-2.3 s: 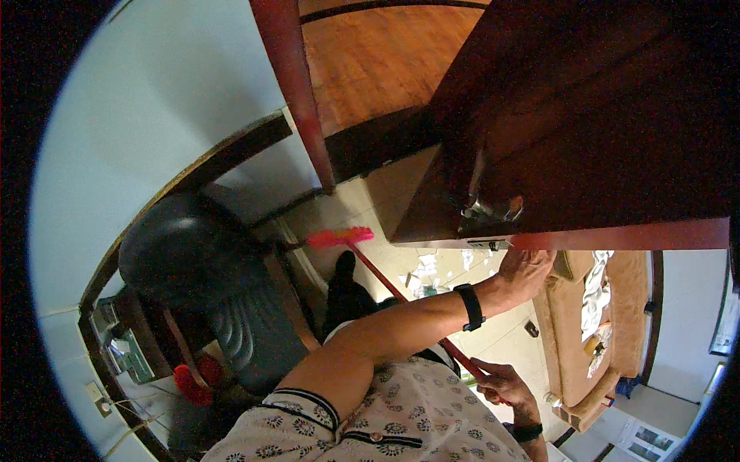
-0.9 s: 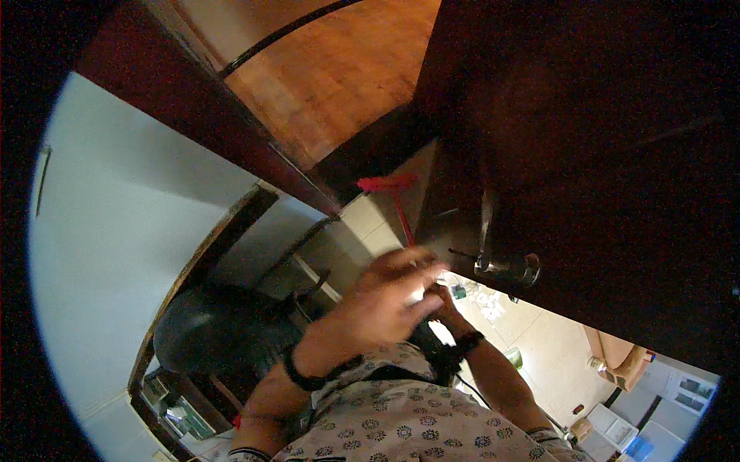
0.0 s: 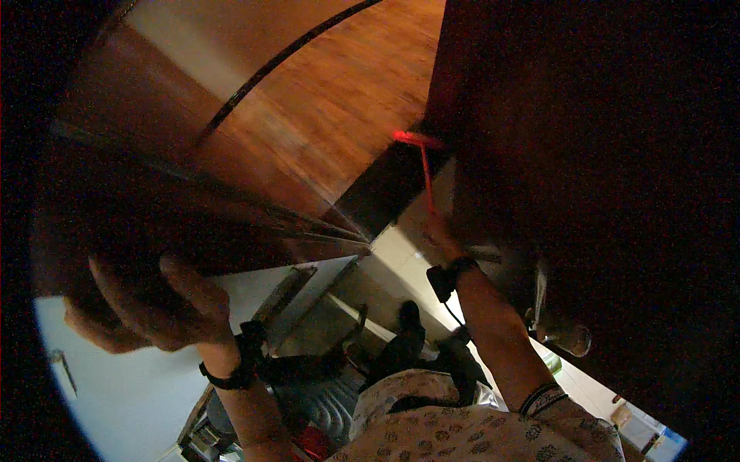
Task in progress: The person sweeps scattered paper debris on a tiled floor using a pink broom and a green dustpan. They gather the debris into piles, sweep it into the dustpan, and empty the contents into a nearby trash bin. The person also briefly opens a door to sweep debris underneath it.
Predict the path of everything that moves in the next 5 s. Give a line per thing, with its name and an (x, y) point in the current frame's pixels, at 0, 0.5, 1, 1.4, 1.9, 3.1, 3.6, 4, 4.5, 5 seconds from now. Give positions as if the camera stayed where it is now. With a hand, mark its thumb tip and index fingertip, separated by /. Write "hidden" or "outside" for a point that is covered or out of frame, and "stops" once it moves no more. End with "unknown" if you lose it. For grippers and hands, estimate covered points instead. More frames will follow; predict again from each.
pink broom with red handle: (427, 174) (421, 221) (381, 125) (354, 206) (322, 364) (471, 435) (463, 440) (489, 441) (483, 436) (474, 429)
dark red wooden door: (578, 196) (578, 196) (578, 196) (578, 196) (578, 196) (578, 196) (578, 196) (578, 196) (626, 274) (492, 294)
left hand: (160, 245)/(97, 251) (167, 272)/(116, 279) (196, 305)/(160, 310) (188, 378)/(165, 385) outside outside outside outside outside outside
right hand: (428, 217)/(425, 217) (451, 283)/(448, 279) (386, 167)/(385, 167) (381, 267)/(381, 264) (358, 416)/(357, 408) (491, 458)/(490, 455) (498, 461)/(493, 455) (507, 452)/(501, 446) (517, 452)/(512, 445) (519, 452)/(513, 445)

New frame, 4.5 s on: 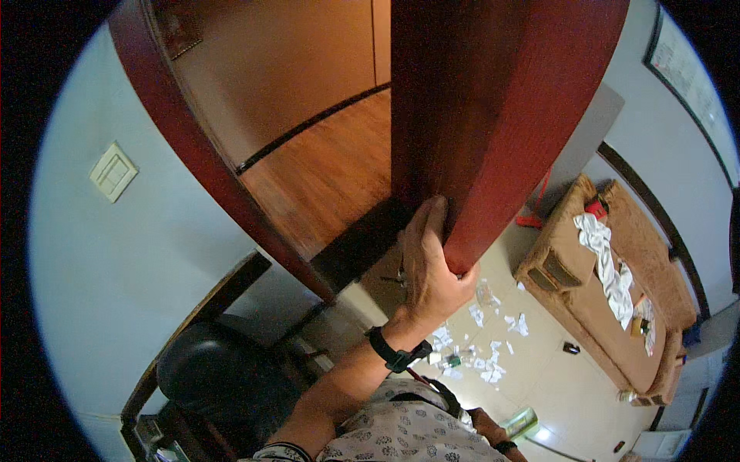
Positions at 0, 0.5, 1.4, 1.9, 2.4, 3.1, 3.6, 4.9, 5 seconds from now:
pink broom with red handle: (417, 377) (405, 361) (410, 351) (418, 332) (457, 333) (454, 240) (453, 227) (462, 252) (469, 267)
dark red wooden door: (474, 110) (390, 146) (329, 155) (321, 160) (333, 144) stops
white paper scraps: (476, 344) (476, 344) (476, 344) (476, 344) (476, 344) (476, 344) (476, 344) (471, 312) (470, 312)
left hand: (469, 252)/(432, 202) (420, 228)/(377, 196) (304, 195)/(270, 177) (320, 201)/(302, 181) (348, 251)/(341, 239) (353, 313)/(348, 308) (358, 256)/(355, 260) (368, 258)/(364, 261) (372, 258)/(368, 261)
right hand: (471, 419)/(463, 409) (475, 421)/(466, 411) (458, 395)/(455, 385) (459, 384)/(458, 379) (506, 377)/(499, 367) (477, 276)/(476, 273) (475, 266)/(473, 265) (475, 299)/(474, 294) (483, 313)/(482, 308)

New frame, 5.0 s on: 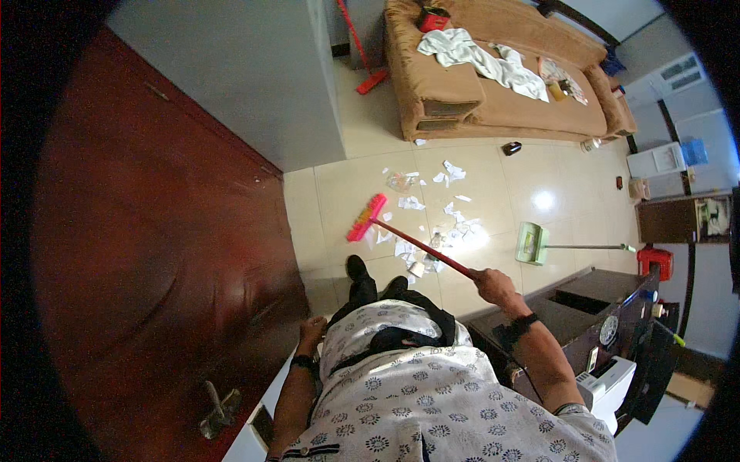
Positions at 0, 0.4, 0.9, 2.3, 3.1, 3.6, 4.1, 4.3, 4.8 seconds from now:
pink broom with red handle: (416, 244) (445, 230) (438, 213) (460, 157) (408, 141) (390, 111) (412, 167) (418, 170) (433, 191)
left hand: (325, 319)/(324, 320) (327, 309)/(327, 309) (320, 332)/(319, 333) (314, 201)/(315, 204) (322, 202)/(322, 207) (307, 225)/(307, 229) (321, 212)/(321, 216) (324, 198)/(324, 201) (325, 230)/(323, 231)
right hand: (477, 280)/(468, 272) (495, 276)/(492, 268) (470, 262)/(467, 258) (454, 203)/(454, 205) (452, 198)/(449, 191) (414, 145)/(412, 144) (455, 221)/(455, 220) (466, 232)/(466, 225) (476, 249)/(474, 244)

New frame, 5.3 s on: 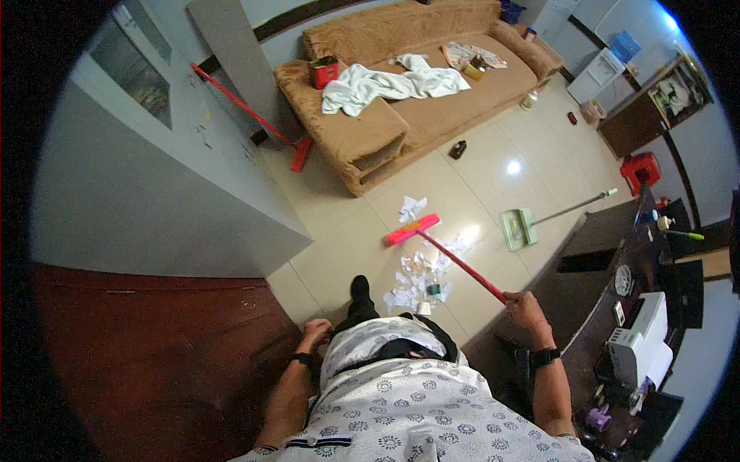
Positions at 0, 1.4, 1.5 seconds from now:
pink broom with red handle: (454, 259) (496, 276) (496, 277)
left hand: (330, 321)/(331, 323) (331, 306)/(331, 302) (331, 309)/(331, 304)
right hand: (508, 298)/(503, 290) (495, 320)/(492, 315) (493, 321)/(490, 316)

